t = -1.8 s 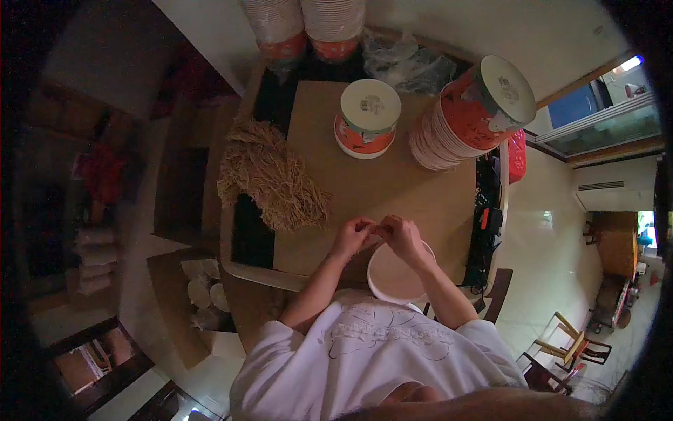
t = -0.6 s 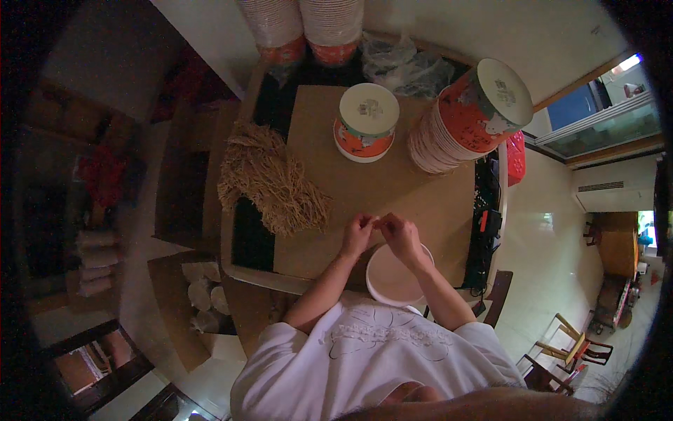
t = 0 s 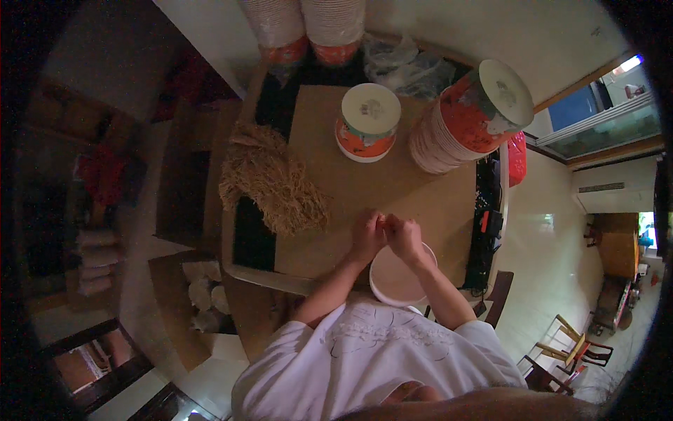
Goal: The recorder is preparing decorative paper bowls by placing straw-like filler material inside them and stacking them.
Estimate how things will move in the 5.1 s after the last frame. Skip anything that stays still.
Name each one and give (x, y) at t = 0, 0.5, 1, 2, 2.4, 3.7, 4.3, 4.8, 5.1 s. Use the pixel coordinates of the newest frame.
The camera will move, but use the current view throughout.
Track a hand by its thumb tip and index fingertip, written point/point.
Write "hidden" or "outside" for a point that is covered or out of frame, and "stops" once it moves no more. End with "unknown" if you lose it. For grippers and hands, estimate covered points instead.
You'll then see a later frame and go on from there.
orange printed paper bucket: (403, 275) (403, 275) (395, 271) (393, 275) (393, 274) (391, 275) (393, 276) (385, 258) (366, 252)
piece of tan twine: (383, 223) (392, 220) (394, 221) (396, 228) (394, 228) (393, 234) (395, 236) (403, 222) (410, 248)
left hand: (385, 221)/(381, 220) (388, 214)/(388, 216) (388, 219)/(390, 219) (390, 218)/(391, 219) (390, 217)/(387, 220) (392, 236)/(391, 233) (392, 240)/(390, 236) (394, 212)/(396, 209) (418, 238)/(420, 235)
right hand: (386, 225)/(388, 225) (396, 217)/(393, 222) (399, 217)/(398, 221) (396, 220)/(397, 227) (403, 231)/(402, 236) (400, 241)/(397, 239) (403, 242)/(400, 240) (409, 247)/(417, 244) (416, 257)/(416, 260)

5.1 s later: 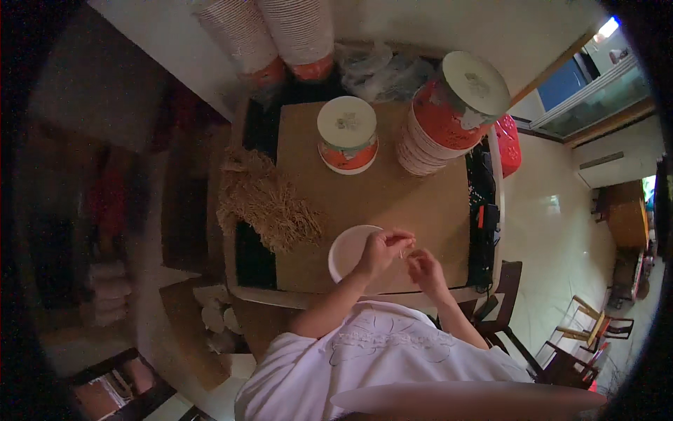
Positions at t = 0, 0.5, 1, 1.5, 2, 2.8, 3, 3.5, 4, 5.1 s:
orange printed paper bucket: (357, 256) (357, 256) (366, 266) (364, 271) (364, 271) (372, 263) (372, 263) (373, 263) (381, 261) (393, 269)
piece of tan twine: (404, 252) (399, 265) (408, 264) (392, 267) (356, 264) (346, 257) (344, 258) (345, 259) (349, 259) (371, 234)
left hand: (409, 241)/(411, 237) (394, 278)/(386, 275) (392, 295)/(390, 292) (383, 306)/(385, 299) (326, 258)/(323, 248) (333, 262)/(333, 252) (332, 264)/(333, 253) (333, 263)/(335, 252) (339, 260)/(340, 257) (365, 226)/(366, 223)
right hand: (411, 259)/(411, 262) (399, 260)/(396, 265) (427, 232)/(422, 237) (387, 229)/(386, 229) (351, 266)/(347, 266) (354, 260)/(351, 260) (350, 259)/(348, 260) (349, 260)/(348, 260) (355, 261)/(354, 257) (368, 228)/(380, 230)

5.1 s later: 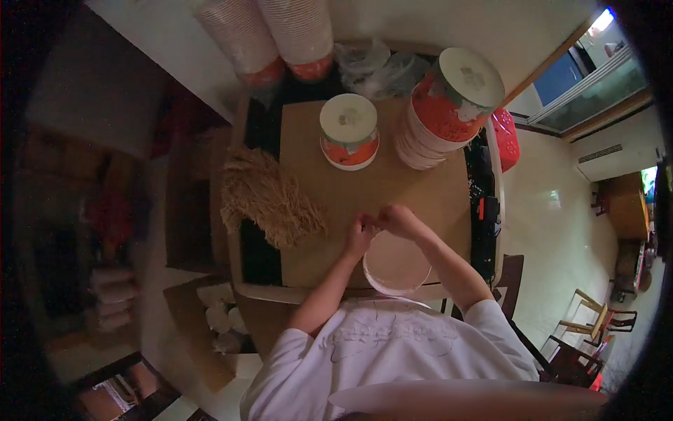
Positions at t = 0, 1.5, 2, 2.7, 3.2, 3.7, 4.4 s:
piece of tan twine: (375, 228) (374, 234) (377, 235) (377, 238) (383, 282) stops
left hand: (369, 220)/(369, 217) (370, 231)/(369, 233) (373, 236)/(374, 233) (366, 230)/(372, 232) stops
right hand: (372, 222)/(383, 223) (378, 231)/(379, 230) (380, 229)/(379, 231) (382, 234)/(382, 234) (383, 237)/(380, 234) (383, 238)/(381, 232) (377, 234)/(380, 232)

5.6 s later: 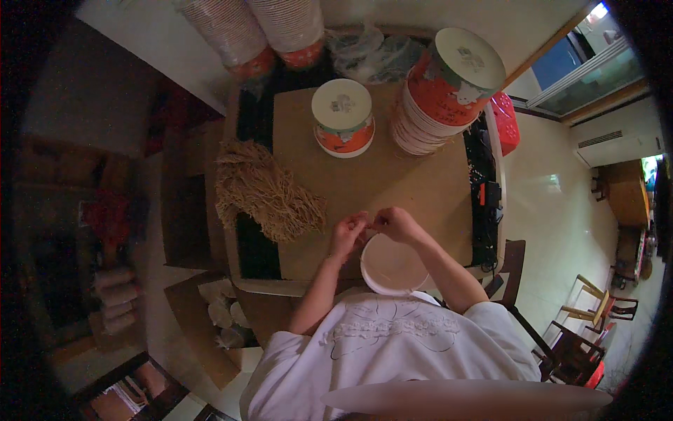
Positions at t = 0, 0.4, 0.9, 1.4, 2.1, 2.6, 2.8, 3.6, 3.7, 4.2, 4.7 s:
piece of tan twine: (385, 276) (384, 275) (384, 271) (388, 269) (372, 225) (373, 224) (372, 223) (372, 222) (373, 223) (380, 226) (383, 226)
left hand: (362, 222)/(363, 217) (368, 228)/(368, 222) (358, 222)/(361, 220) (367, 226)/(368, 224) (366, 225)/(368, 224) (366, 225)/(368, 221) (367, 220)/(367, 218) (368, 218)/(369, 217) (366, 217)/(367, 217) (374, 228)/(380, 223) (371, 218)/(380, 211)
right hand: (371, 227)/(377, 225) (373, 225)/(378, 226) (376, 228)/(381, 227) (373, 228)/(381, 225) (375, 225)/(379, 224) (374, 224)/(378, 221) (378, 220)/(379, 221) (373, 220)/(379, 223) (378, 222)/(381, 225) (385, 224)/(385, 227) (389, 223)/(387, 224)

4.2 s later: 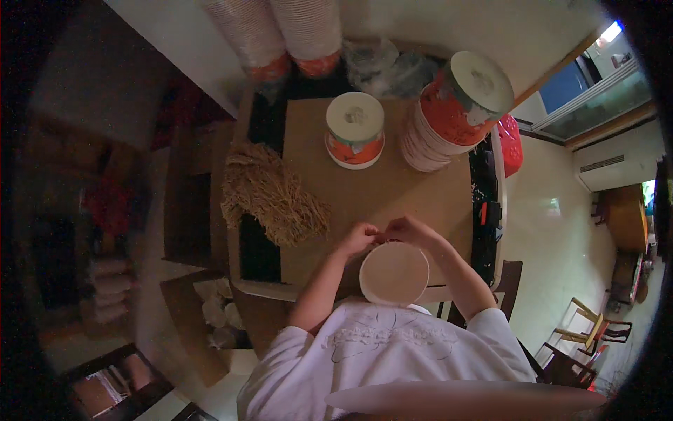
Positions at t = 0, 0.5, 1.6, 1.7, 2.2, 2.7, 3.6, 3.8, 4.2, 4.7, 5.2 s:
orange printed paper bucket: (394, 274) (393, 273) (384, 274) (384, 274) (383, 271) (383, 272) (385, 273) (392, 261) (384, 270) (396, 259) (528, 178)
piece of tan twine: (383, 238) (386, 238) (378, 238) (369, 238) (387, 235) (385, 235) (391, 239) hidden hidden hidden (498, 247)
left hand: (377, 239)/(384, 234) (376, 229)/(384, 224) (379, 229)/(380, 228) (376, 224)/(378, 221) (383, 230)/(384, 231) (384, 233)/(383, 233) (386, 232)/(387, 233) (372, 225)/(373, 225) (365, 246)/(368, 241) (384, 252)/(396, 237) (465, 282)/(476, 267)
right hand: (388, 236)/(388, 239) (392, 235)/(390, 236) (385, 239)/(384, 237) (388, 239)/(387, 236) (393, 235)/(392, 232) (393, 238)/(392, 234) (399, 245)/(397, 239) (414, 236)/(413, 230) (418, 252)/(415, 244) (419, 230)/(413, 223) (556, 246)/(565, 240)

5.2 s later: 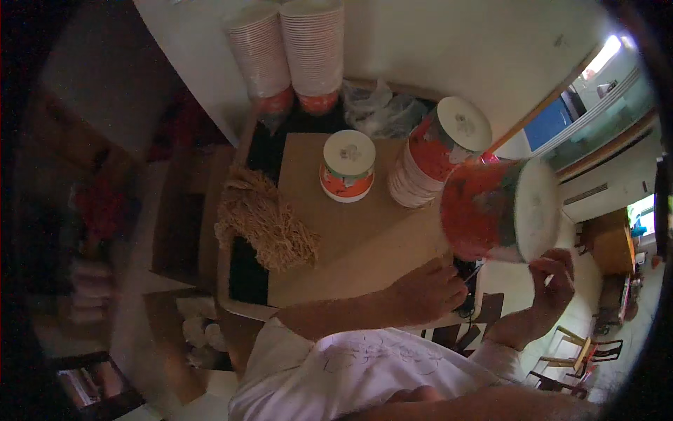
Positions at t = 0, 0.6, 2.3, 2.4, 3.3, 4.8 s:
orange printed paper bucket: (500, 210) (476, 127) (455, 141) stops
orange printed paper bucket: (348, 162) (348, 162) (348, 162) (348, 162) (344, 168) (374, 248)
left hand: (443, 304)/(454, 290) (455, 206)/(468, 193) (385, 226)/(386, 223) (358, 223)/(359, 225) (314, 184)/(316, 185) (288, 241)/(282, 243)
right hand: (526, 268)/(534, 261) (518, 157)/(519, 153) (451, 184)/(452, 176) (399, 203)/(396, 197) (370, 194)/(374, 199) (399, 272)/(396, 266)

